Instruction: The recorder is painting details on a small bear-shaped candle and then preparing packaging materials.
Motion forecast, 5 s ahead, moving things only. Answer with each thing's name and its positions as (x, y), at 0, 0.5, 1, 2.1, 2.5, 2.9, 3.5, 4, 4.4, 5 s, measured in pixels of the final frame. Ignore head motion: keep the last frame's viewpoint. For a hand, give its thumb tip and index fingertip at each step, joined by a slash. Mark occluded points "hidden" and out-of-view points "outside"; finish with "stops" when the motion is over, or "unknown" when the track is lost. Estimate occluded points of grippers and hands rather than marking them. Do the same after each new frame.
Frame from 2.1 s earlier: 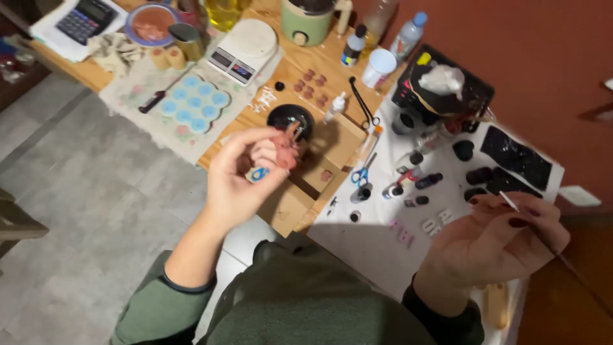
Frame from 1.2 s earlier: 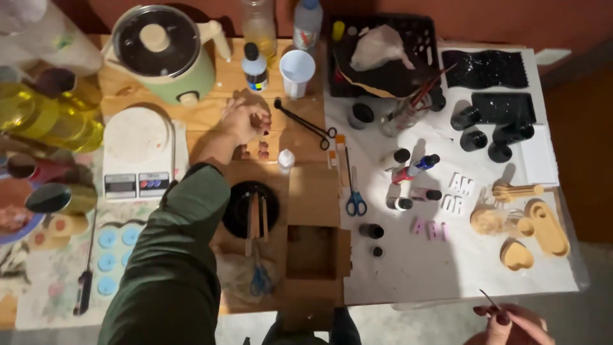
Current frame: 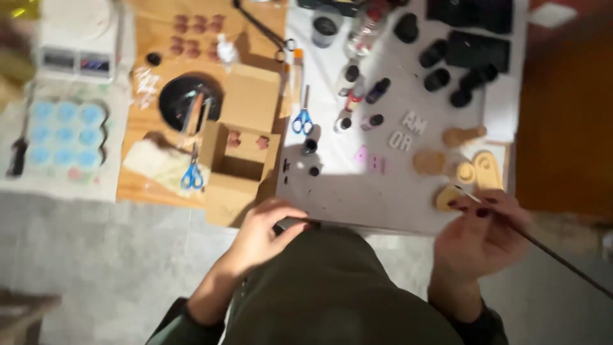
thin dark red paintbrush: (536, 243) (540, 238) (428, 196) (337, 159) (336, 158) (389, 144) (404, 263) hidden hidden hidden
pink bear-shaped candle: (262, 143) (261, 143) (251, 177) (273, 226) (277, 226) (272, 224) outside outside outside outside
left hand: (299, 221)/(299, 217) (266, 148)/(262, 144) (248, 184)/(246, 169) (273, 231)/(272, 213) (285, 242)/(276, 211) (281, 238)/(268, 211) outside/(146, 314) outside outside outside
right hand: (483, 207)/(492, 207) (484, 207)/(490, 207) (383, 195)/(384, 185) (321, 167)/(321, 164) (320, 167)/(321, 164) (356, 159)/(354, 154) (282, 313)/(287, 294) outside outside outside

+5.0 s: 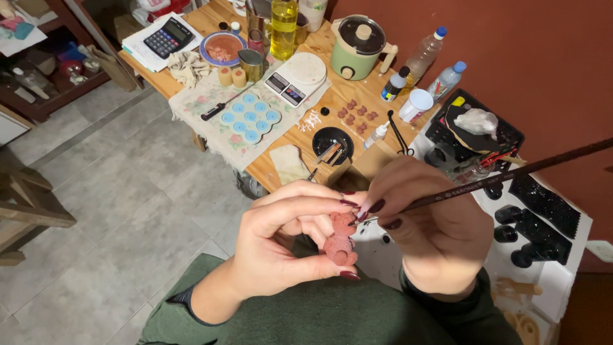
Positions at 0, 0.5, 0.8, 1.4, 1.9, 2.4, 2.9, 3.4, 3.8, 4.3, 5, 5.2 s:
thin dark red paintbrush: (488, 181) (487, 188) (485, 191) (484, 194) (484, 197) (482, 198) (483, 198) (483, 200) stops

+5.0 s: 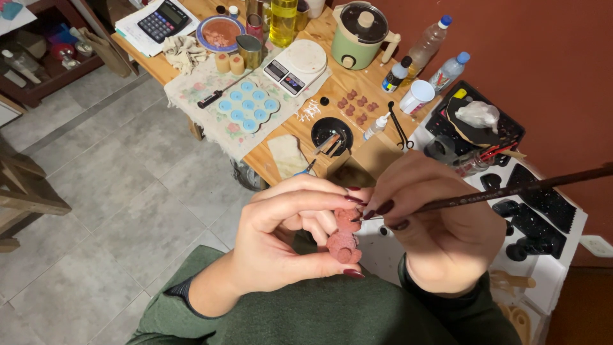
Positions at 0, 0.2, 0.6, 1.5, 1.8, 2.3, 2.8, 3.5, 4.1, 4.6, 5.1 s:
thin dark red paintbrush: (490, 195) (492, 195) (493, 195) (492, 196) (493, 195) (493, 196) (496, 194) (515, 139) (478, 187) stops
pink bear-shaped candle: (345, 236) (345, 235) (347, 236) (348, 235) (349, 234) (350, 233) (352, 233) (343, 233) (330, 251) stops
left hand: (345, 262)/(348, 202) (348, 262)/(349, 203) (350, 262)/(351, 203) (349, 262)/(351, 200) (349, 261)/(352, 201) (351, 260)/(354, 201) (352, 258)/(355, 200) (329, 270)/(365, 203) (295, 280)/(341, 227) (297, 279)/(346, 234) (297, 280)/(345, 232)
right hand: (385, 213)/(395, 213) (384, 212)/(396, 211) (386, 211)/(398, 211) (386, 212)/(397, 209) (386, 212)/(397, 210) (388, 212)/(397, 210) (393, 213)/(400, 209) (416, 202)/(409, 201) (391, 237)/(388, 233) (389, 235)/(388, 234) (388, 231)/(388, 230)

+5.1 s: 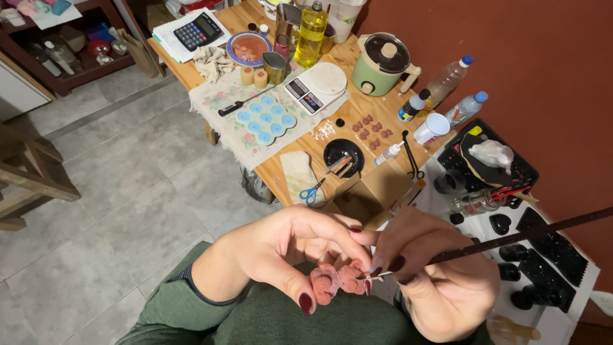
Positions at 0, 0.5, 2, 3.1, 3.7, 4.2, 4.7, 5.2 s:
thin dark red paintbrush: (493, 243) (495, 245) (498, 245) (518, 250) (461, 271) (436, 273) (436, 271) (428, 264)
pink bear-shaped candle: (338, 282) (338, 283) (337, 282) (348, 214) (346, 218) (346, 220) (342, 218) (332, 216)
left hand: (300, 310)/(353, 265) (301, 310)/(354, 263) (301, 308)/(353, 262) (349, 234)/(347, 193) (353, 239)/(338, 193) (355, 242)/(338, 197) (351, 238)/(333, 195) (342, 235)/(321, 193)
right hand: (399, 273)/(398, 271) (400, 275)/(395, 272) (399, 275)/(397, 275) (436, 237)/(443, 231) (384, 235)/(402, 237) (373, 239)/(393, 238) (369, 237)/(388, 236) (360, 230)/(379, 229)

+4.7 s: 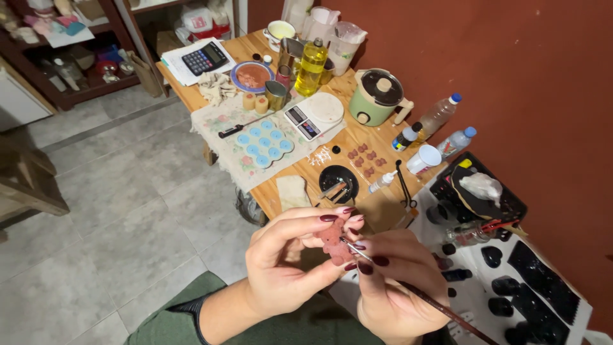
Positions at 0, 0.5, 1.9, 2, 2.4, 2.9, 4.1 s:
thin dark red paintbrush: (426, 299) (419, 292) (426, 282) (428, 281) (431, 279) (458, 250) (467, 134)
pink bear-shaped candle: (336, 242) (326, 241) (334, 233) (335, 232) (338, 231) (337, 222) (344, 228)
left hand: (344, 263)/(328, 220) (335, 260)/(316, 217) (343, 253)/(327, 212) (344, 254)/(328, 211) (346, 251)/(331, 208) (338, 251)/(333, 192) (341, 259)/(351, 203)
right hand: (362, 263)/(381, 262) (353, 255)/(372, 255) (361, 247)/(377, 248) (362, 247)/(378, 248) (363, 246)/(381, 246) (424, 242)/(436, 237) (391, 197)/(375, 202)

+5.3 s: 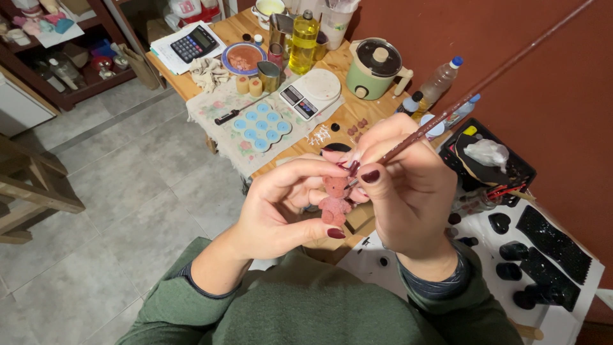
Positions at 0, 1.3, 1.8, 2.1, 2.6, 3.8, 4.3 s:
thin dark red paintbrush: (469, 96) (473, 94) (476, 93) (541, 95) (566, 160) (436, 284) (411, 287)
pink bear-shaped candle: (335, 200) (335, 200) (337, 200) (338, 187) (329, 169) (362, 213) (353, 202)
left hand: (332, 230)/(337, 173) (334, 232)/(341, 174) (336, 229)/(342, 175) (335, 213)/(341, 166) (327, 192)/(331, 149) (360, 237)/(366, 190) (351, 229)/(354, 179)
right hand: (367, 163)/(361, 172) (368, 165)/(362, 175) (373, 159)/(363, 161) (526, 125)/(477, 147) (543, 178)/(511, 180) (401, 257)/(415, 250) (373, 251)/(389, 248)

